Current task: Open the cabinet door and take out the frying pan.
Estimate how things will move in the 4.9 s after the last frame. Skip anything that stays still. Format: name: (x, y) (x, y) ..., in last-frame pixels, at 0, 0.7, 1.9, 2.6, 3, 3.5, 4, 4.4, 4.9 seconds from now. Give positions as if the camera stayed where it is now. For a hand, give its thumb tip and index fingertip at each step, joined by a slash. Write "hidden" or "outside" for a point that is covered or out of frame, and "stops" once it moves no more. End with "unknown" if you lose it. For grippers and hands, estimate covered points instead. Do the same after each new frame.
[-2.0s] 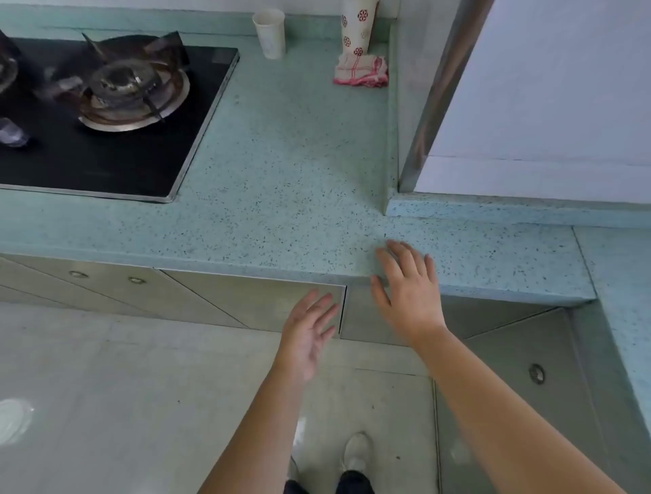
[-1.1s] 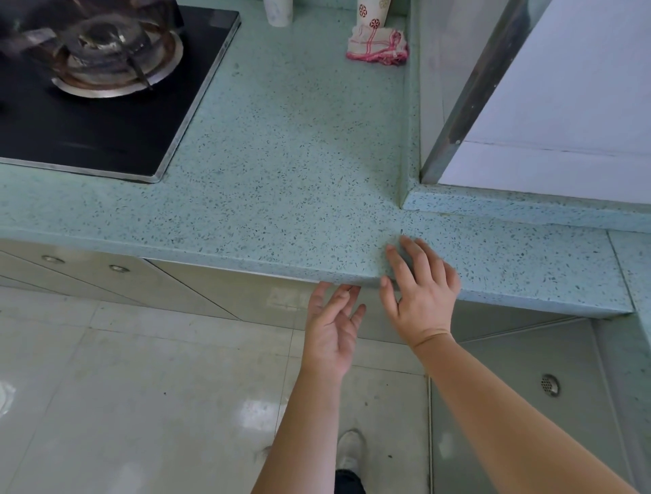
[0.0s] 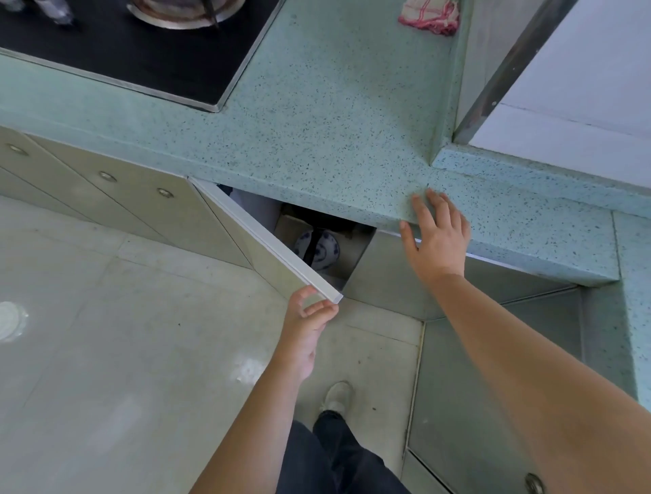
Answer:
olive-green cabinet door: (267, 255) (240, 263) (202, 285) (183, 282) (176, 279) (171, 277) (226, 260) stops
left hand: (338, 307)/(325, 286) (279, 350)/(266, 329) (163, 380)/(137, 358) (124, 371)/(80, 356) (118, 366)/(59, 348) (163, 333)/(99, 314) (263, 286)/(237, 252) (275, 280)/(259, 254) (296, 258)/(284, 241)
right hand: (405, 220)/(416, 201) (407, 219)/(419, 196) (404, 219)/(419, 196) (403, 220)/(419, 195) (399, 221)/(418, 197) (390, 227)/(404, 203) (339, 267)/(344, 237) (305, 275)/(311, 255) (307, 261)/(312, 252)

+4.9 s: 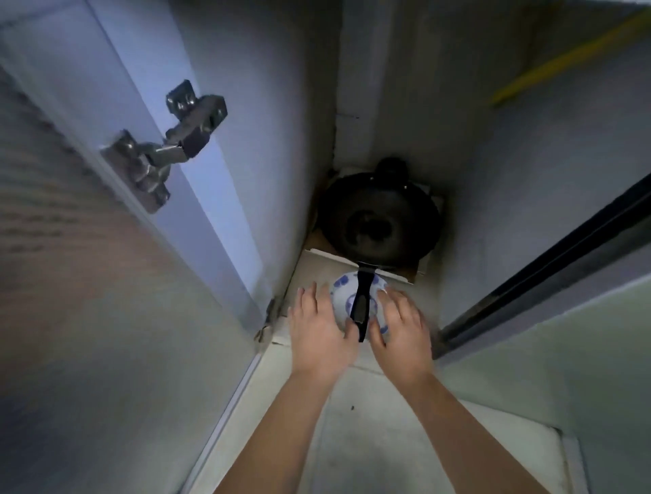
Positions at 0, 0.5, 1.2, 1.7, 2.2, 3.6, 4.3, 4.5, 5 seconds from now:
black frying pan: (377, 220) (377, 220) (377, 242) (378, 243) (381, 243) (410, 213) hidden hidden hidden
left hand: (351, 314)/(323, 281) (356, 279)/(334, 257) (367, 311)/(363, 289) (371, 314)/(368, 283) (370, 315)/(368, 284) outside/(405, 453) unknown
right hand: (370, 319)/(375, 301) (366, 276)/(375, 261) (357, 282)/(355, 282) (355, 276)/(354, 287) (357, 277)/(354, 283) (338, 387)/(333, 423) unknown

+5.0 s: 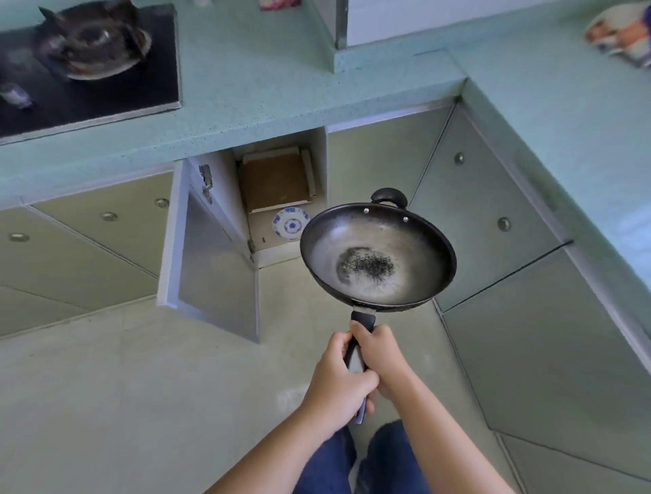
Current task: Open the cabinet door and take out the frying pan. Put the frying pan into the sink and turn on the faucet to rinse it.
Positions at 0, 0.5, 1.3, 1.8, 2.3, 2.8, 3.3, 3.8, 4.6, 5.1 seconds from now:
black frying pan: (377, 257) (546, 280) outside outside outside outside outside outside outside outside
left hand: (366, 377)/(371, 342) (562, 493)/(576, 444) outside outside outside outside outside outside outside outside
right hand: (350, 325)/(356, 339) (512, 377)/(528, 400) outside outside outside outside outside outside outside outside

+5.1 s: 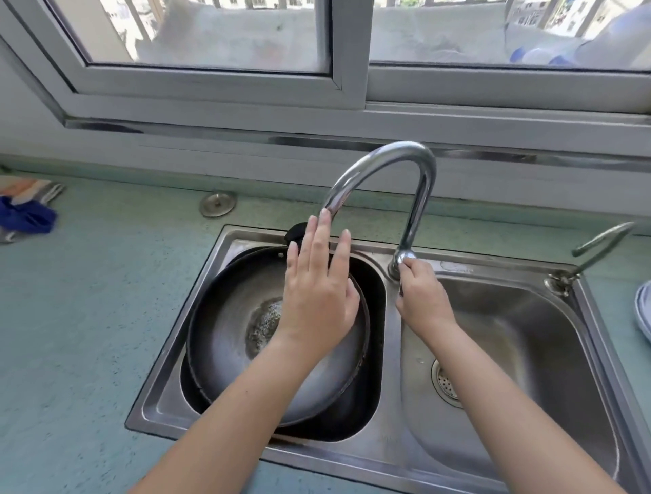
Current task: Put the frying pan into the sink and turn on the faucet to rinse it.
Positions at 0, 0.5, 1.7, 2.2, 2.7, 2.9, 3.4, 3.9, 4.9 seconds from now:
black frying pan: (275, 331) (275, 331) (260, 347) (256, 352) (261, 346) (262, 345) (262, 352) (264, 358) (253, 357)
chrome faucet lever: (407, 262) (407, 259) (400, 278) stops
left hand: (341, 283)/(341, 236) (336, 283)/(337, 238) outside/(235, 481) outside/(218, 493) outside outside outside outside outside/(199, 491)
right hand: (414, 312)/(406, 286) (412, 284)/(406, 270) outside/(267, 451) outside/(233, 493) outside outside outside (231, 487)/outside (212, 483)/outside

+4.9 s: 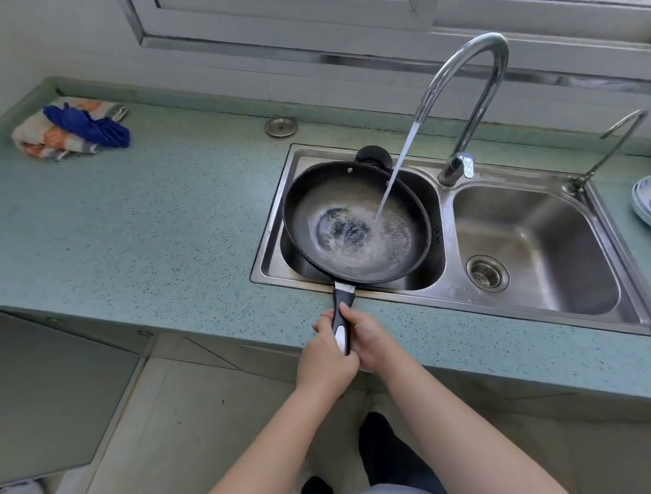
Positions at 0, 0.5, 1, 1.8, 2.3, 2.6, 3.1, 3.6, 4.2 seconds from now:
black frying pan: (356, 222) (378, 213) (380, 207) (378, 200) (396, 194) (394, 200) (391, 207) (389, 207) (380, 211)
left hand: (349, 348)/(332, 308) (369, 356)/(369, 333) (359, 354)/(364, 332) (358, 343)/(363, 336) (376, 339)/(376, 331) (379, 342)/(376, 339) (375, 350)/(374, 344) (374, 349)/(375, 344) (359, 349)/(363, 347)
right hand: (338, 305)/(325, 317) (359, 293)/(349, 299) (351, 290)/(344, 303) (348, 293)/(350, 298) (360, 285)/(370, 292) (356, 289)/(366, 297) (353, 299)/(367, 302) (360, 309)/(365, 305) (353, 310)/(362, 303)

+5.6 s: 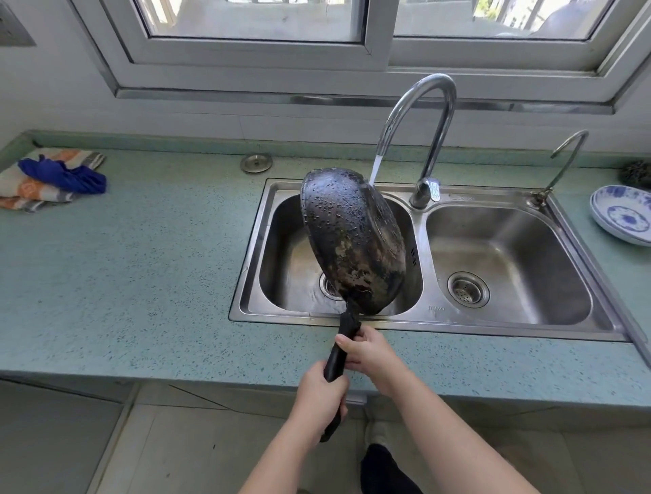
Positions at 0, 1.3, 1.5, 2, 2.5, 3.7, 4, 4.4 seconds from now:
black frying pan: (353, 239) (376, 232) (366, 236) (333, 236) (336, 244) (318, 238) (319, 236) (315, 230)
left hand: (343, 379)/(346, 374) (348, 374)/(350, 363) (332, 373)/(331, 364) (318, 359)/(310, 342) (347, 367)/(332, 361) (323, 373)/(318, 361) (327, 371)/(328, 356) (310, 371)/(297, 337)
right hand: (334, 338)/(339, 334) (346, 335)/(343, 337) (331, 333)/(327, 335) (318, 325)/(303, 330) (329, 340)/(324, 342) (299, 343)/(314, 336) (306, 343)/(317, 336) (294, 338)/(294, 333)

